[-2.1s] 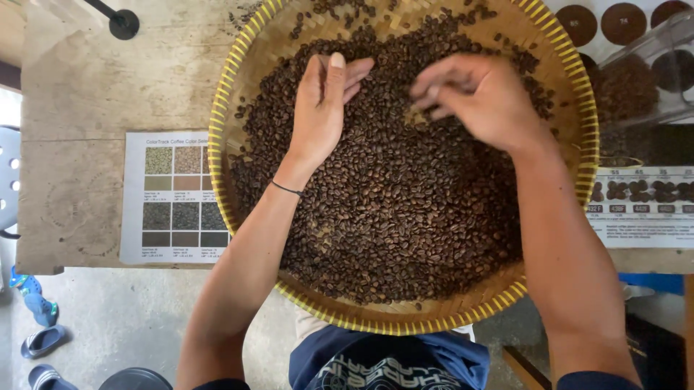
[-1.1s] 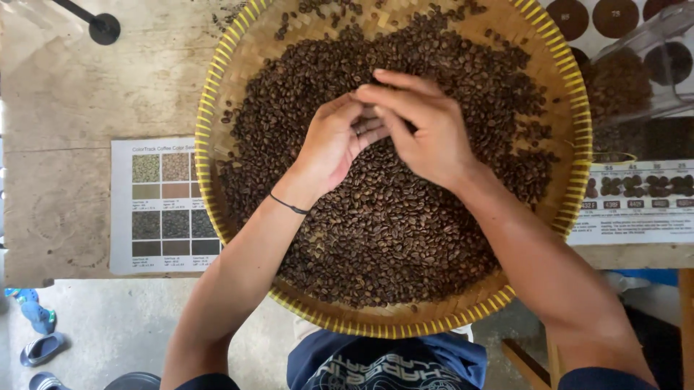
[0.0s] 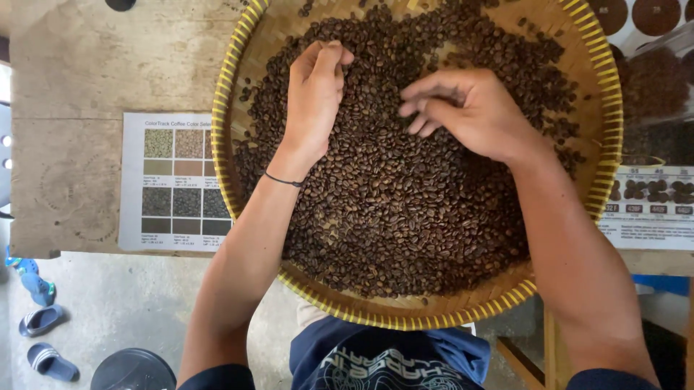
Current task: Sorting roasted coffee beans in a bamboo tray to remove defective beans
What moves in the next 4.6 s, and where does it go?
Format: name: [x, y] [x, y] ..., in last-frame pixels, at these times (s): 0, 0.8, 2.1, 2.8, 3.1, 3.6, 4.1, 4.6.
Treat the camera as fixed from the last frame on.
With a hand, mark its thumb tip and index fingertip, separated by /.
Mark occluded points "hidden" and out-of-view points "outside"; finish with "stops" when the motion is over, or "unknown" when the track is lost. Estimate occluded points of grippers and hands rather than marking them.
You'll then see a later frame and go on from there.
left hand: [336, 46]/[350, 64] [383, 124]/[375, 121] [375, 102]/[376, 109] [368, 180]/[379, 182] [381, 134]/[384, 138] [384, 97]/[383, 107] [386, 86]/[375, 118] [373, 98]/[391, 108]
right hand: [423, 100]/[405, 95] [423, 130]/[418, 120] [386, 181]/[381, 173] [411, 140]/[399, 138] [418, 137]/[405, 134] [416, 109]/[413, 106] [403, 130]/[403, 127] [399, 136]/[397, 129]

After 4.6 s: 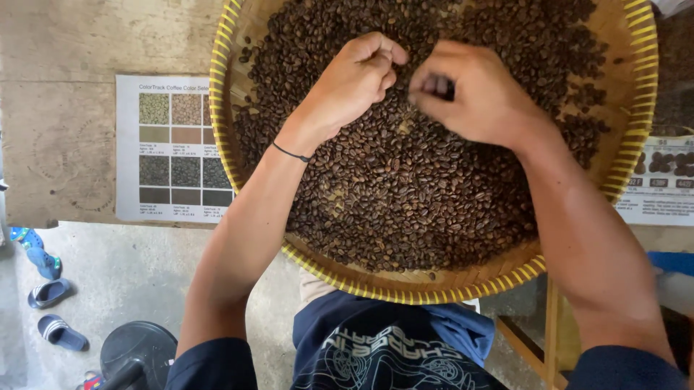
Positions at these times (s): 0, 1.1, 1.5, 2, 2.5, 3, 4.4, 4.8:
left hand: [385, 58]/[405, 70] [371, 27]/[342, 60] [339, 14]/[340, 29] [327, 13]/[329, 24] [352, 12]/[334, 57] [377, 33]/[345, 84] [360, 23]/[338, 73] [371, 24]/[351, 83]
right hand: [413, 100]/[411, 93] [393, 110]/[384, 98] [370, 131]/[361, 122] [329, 131]/[324, 121] [348, 111]/[345, 104] [362, 86]/[372, 88] [365, 100]/[361, 94] [357, 87]/[368, 88]

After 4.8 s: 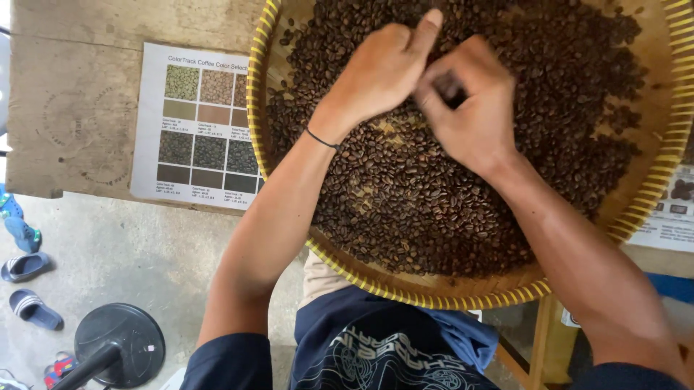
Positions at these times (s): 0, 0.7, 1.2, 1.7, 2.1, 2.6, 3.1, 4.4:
roasted coffee bean: [419, 83] [431, 69] hidden hidden hidden hidden hidden hidden
roasted coffee bean: hidden hidden [386, 105] [431, 65] hidden hidden hidden hidden
roasted coffee bean: hidden hidden hidden hidden hidden [409, 111] [426, 80] hidden
left hand: [441, 16]/[406, 76] [446, 21]/[415, 91] [390, 21]/[403, 45] [444, 40]/[418, 81] [410, 16]/[425, 37] [413, 23]/[424, 49] [443, 41]/[419, 79] [445, 21]/[405, 69]
right hand: [413, 81]/[425, 83] [427, 65]/[439, 67] [390, 109]/[389, 98] [430, 64]/[442, 68] [422, 106]/[418, 103] [417, 111]/[415, 106] [429, 88]/[436, 86] [429, 159]/[414, 150]

